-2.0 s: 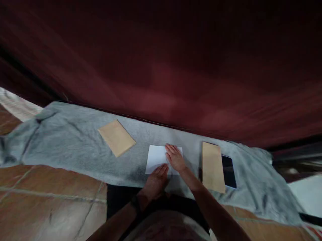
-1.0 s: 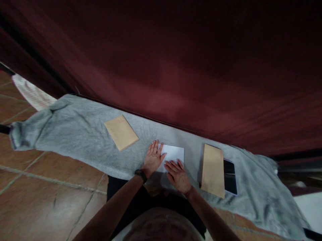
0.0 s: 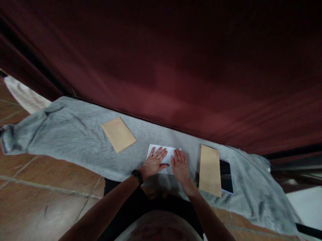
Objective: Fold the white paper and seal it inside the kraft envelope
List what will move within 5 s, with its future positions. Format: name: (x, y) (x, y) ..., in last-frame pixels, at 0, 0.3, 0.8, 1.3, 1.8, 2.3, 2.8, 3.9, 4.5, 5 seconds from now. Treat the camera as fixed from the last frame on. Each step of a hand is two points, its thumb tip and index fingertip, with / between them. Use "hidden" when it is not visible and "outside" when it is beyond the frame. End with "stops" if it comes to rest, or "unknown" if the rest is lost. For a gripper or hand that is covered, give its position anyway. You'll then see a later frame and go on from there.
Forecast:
left hand: (167, 166)/(167, 154) (164, 163)/(167, 154) (162, 157)/(166, 150) (163, 157)/(165, 149) (163, 165)/(167, 157) (165, 165)/(166, 155) (165, 166)/(165, 156) (162, 157)/(163, 148) (163, 160)/(168, 152) (164, 160)/(169, 152)
right hand: (173, 160)/(173, 152) (164, 167)/(163, 158) (164, 173)/(161, 165) (163, 179)/(161, 171) (166, 175)/(162, 170) (175, 158)/(174, 151) (161, 155)/(158, 149) (165, 174)/(161, 167) (166, 180)/(161, 174) (165, 183)/(160, 175)

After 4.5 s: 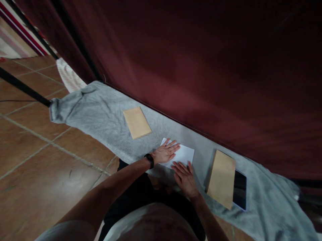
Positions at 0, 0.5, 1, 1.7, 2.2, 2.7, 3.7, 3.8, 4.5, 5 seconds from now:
left hand: (174, 155)/(181, 148) (175, 155)/(181, 149) (175, 157)/(180, 150) (175, 164)/(181, 157) (174, 167)/(177, 156) (172, 166)/(176, 158) (173, 152)/(173, 142) (173, 153)/(174, 143) (176, 155)/(180, 148) (178, 161)/(181, 150)
right hand: (175, 175)/(170, 167) (174, 178)/(169, 169) (174, 176)/(170, 169) (185, 165)/(183, 156) (187, 156)/(192, 149) (176, 156)/(176, 148) (173, 164)/(173, 155) (173, 169)/(172, 160) (175, 174)/(171, 167) (185, 157)/(188, 149)

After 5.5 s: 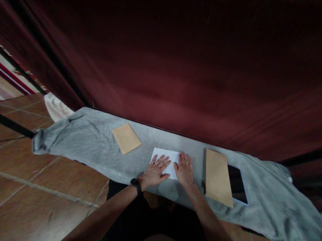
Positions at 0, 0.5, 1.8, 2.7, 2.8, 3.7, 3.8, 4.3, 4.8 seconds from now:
left hand: (169, 176)/(171, 163) (164, 165)/(165, 156) (167, 169)/(172, 164) (164, 159)/(165, 150) (166, 160)/(167, 151) (173, 170)/(174, 157) (173, 170)/(174, 157) (173, 170)/(174, 157) (171, 170)/(172, 157)
right hand: (176, 164)/(178, 155) (169, 168)/(167, 160) (170, 159)/(169, 153) (168, 185)/(163, 177) (168, 185)/(163, 177) (185, 162)/(185, 160) (184, 162)/(185, 160) (186, 162)/(184, 162) (171, 166)/(172, 157)

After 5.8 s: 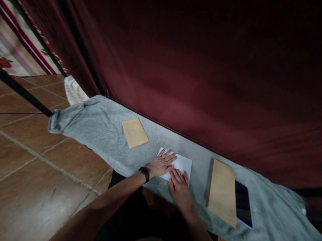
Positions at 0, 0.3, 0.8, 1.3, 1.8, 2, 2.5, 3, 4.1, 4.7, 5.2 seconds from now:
white paper: (174, 167) (174, 167) (174, 168) (172, 167) (173, 167) (180, 162) (174, 167) (174, 169) (174, 161) stops
left hand: (173, 167)/(177, 159) (174, 169)/(178, 159) (174, 170)/(178, 160) (169, 184)/(176, 176) (168, 195)/(176, 182) (169, 194)/(177, 178) (154, 168)/(160, 160) (164, 193)/(170, 181) (163, 161)/(165, 155) (178, 171)/(176, 158) (175, 169)/(171, 155)
right hand: (172, 180)/(170, 171) (171, 191)/(167, 181) (172, 192)/(167, 182) (186, 180)/(187, 171) (187, 171)/(186, 173) (195, 165)/(193, 165) (178, 189)/(171, 183) (177, 192)/(170, 186) (176, 170)/(175, 162) (178, 172)/(179, 161) (185, 175)/(186, 165)

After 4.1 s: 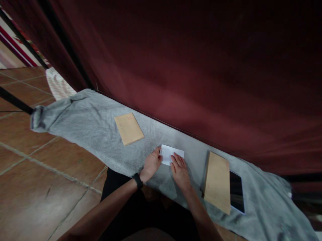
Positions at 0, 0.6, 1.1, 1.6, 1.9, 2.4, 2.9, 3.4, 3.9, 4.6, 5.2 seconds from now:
left hand: (159, 157)/(161, 150) (174, 165)/(172, 153) (171, 163)/(167, 150) (170, 163)/(168, 151) (168, 160)/(167, 150) (171, 158)/(168, 147) (167, 165)/(166, 151) (162, 161)/(169, 159) (165, 149)/(165, 152) (160, 158)/(162, 152) (170, 161)/(172, 152)
right hand: (173, 165)/(171, 156) (175, 167)/(175, 156) (181, 169)/(182, 159) (173, 160)/(175, 151) (175, 159)/(179, 151) (176, 159)/(180, 151) (184, 163)/(184, 154) (181, 167)/(181, 158) (185, 156)/(182, 157) (185, 156)/(185, 157) (173, 162)/(174, 153)

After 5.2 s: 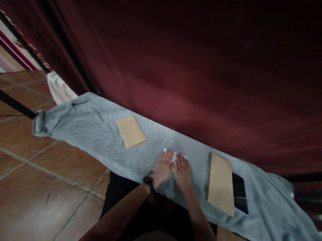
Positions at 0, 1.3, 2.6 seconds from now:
kraft envelope: (131, 132) (131, 132) (148, 156)
left hand: (173, 163)/(174, 154) (155, 161)/(155, 150) (152, 178)/(157, 152)
right hand: (176, 164)/(176, 155) (171, 173)/(177, 161) (167, 165)/(164, 160)

